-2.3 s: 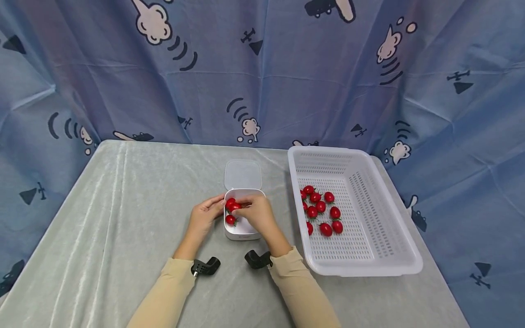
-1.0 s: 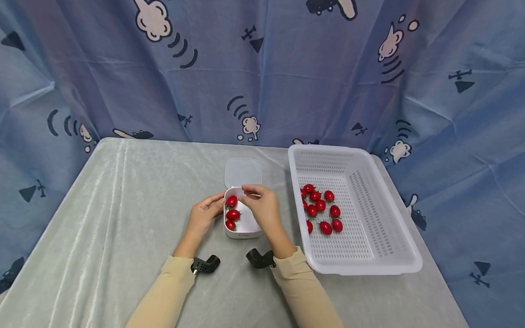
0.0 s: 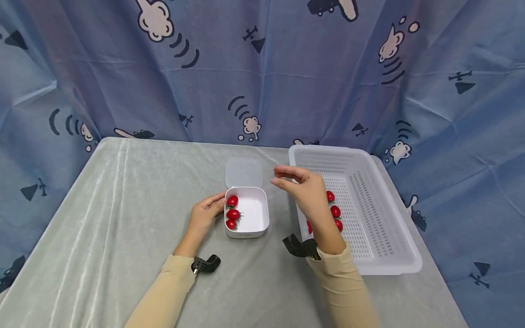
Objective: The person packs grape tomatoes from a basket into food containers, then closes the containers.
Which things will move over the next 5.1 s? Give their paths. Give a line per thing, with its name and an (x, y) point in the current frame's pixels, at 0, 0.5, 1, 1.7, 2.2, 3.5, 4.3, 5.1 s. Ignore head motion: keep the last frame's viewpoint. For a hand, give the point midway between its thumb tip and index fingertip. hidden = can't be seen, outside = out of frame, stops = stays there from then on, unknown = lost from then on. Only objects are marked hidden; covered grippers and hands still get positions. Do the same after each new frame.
red grape tomato: (331, 196) (331, 196) (331, 196) (331, 196) (329, 196) (329, 172) (307, 172) (279, 180)
right hand: (282, 175) (324, 167) (338, 174) (341, 184) (338, 190) (341, 170) (319, 170) (288, 176)

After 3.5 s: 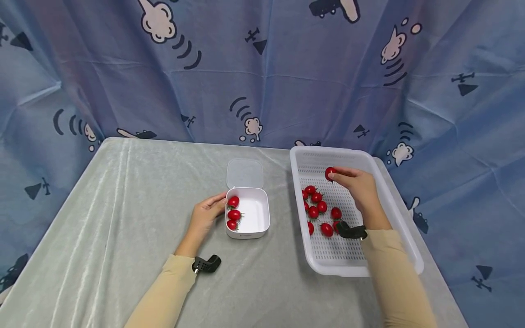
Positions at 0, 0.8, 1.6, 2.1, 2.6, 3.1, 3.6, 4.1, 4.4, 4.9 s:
red grape tomato: (331, 173) (308, 173) (280, 181) (261, 185) (247, 191) (242, 197) (243, 200) (243, 202) stops
right hand: (343, 171) (320, 172) (289, 177) (270, 183) (256, 189) (249, 196) (248, 200) (248, 202) (249, 203) (251, 197)

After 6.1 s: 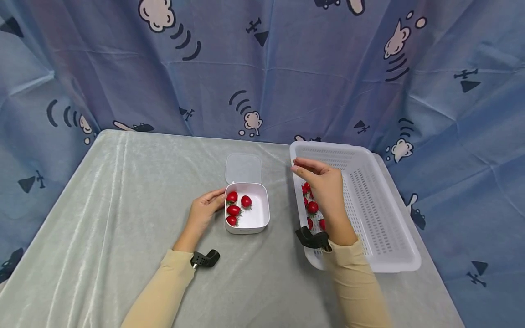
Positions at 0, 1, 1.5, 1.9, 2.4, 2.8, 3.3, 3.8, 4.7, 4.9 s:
red grape tomato: (307, 187) (307, 187) (307, 187) (307, 187) (310, 186) (309, 186) (310, 168) (301, 165) (272, 168) (265, 171)
right hand: (303, 163) (330, 165) (323, 171) (320, 177) (317, 182) (316, 183) (319, 166) (310, 162) (283, 165) (275, 168)

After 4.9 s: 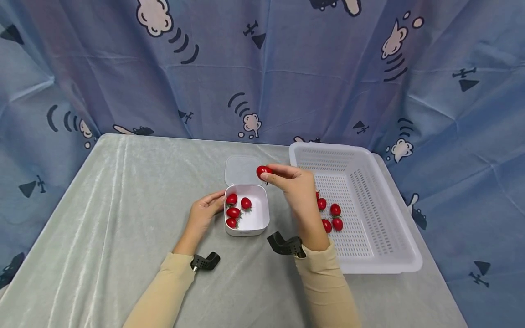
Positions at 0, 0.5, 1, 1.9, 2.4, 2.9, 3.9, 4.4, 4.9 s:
red grape tomato: (263, 172) (252, 184) (240, 195) (240, 204) (241, 209) stops
right hand: (274, 170) (261, 181) (248, 192) (245, 201) (248, 197) (259, 188) (298, 173) (317, 174) (322, 174)

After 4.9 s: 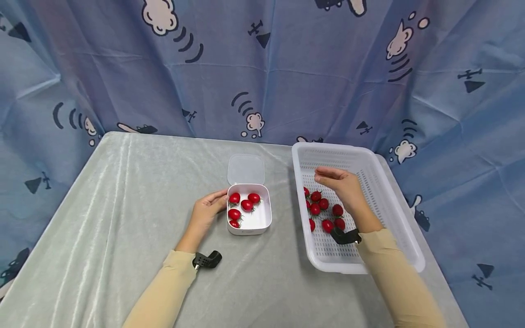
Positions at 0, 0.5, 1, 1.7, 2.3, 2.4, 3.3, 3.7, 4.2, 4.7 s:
red grape tomato: (306, 192) (306, 192) (306, 192) (307, 191) (309, 184) (312, 181) (296, 177) (279, 181) (262, 183) (252, 193)
right hand: (325, 174) (318, 178) (316, 184) (312, 190) (316, 182) (319, 178) (306, 173) (288, 179) (272, 181) (259, 191)

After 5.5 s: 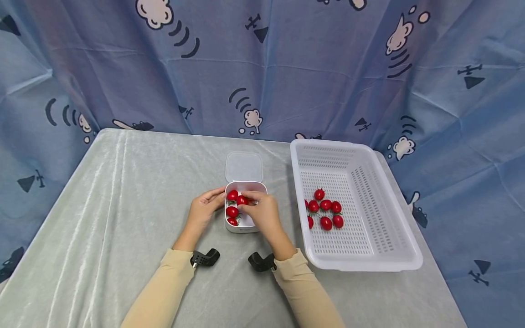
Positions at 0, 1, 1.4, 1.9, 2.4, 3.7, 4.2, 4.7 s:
red grape tomato: (243, 201) (255, 222) stops
red grape tomato: (319, 194) (319, 194) (319, 194) (319, 194) (319, 194) (319, 195) (321, 185) (317, 171)
right hand: (249, 199) (273, 178) (312, 165) (332, 170) (334, 176) (323, 191) (327, 182) (328, 167)

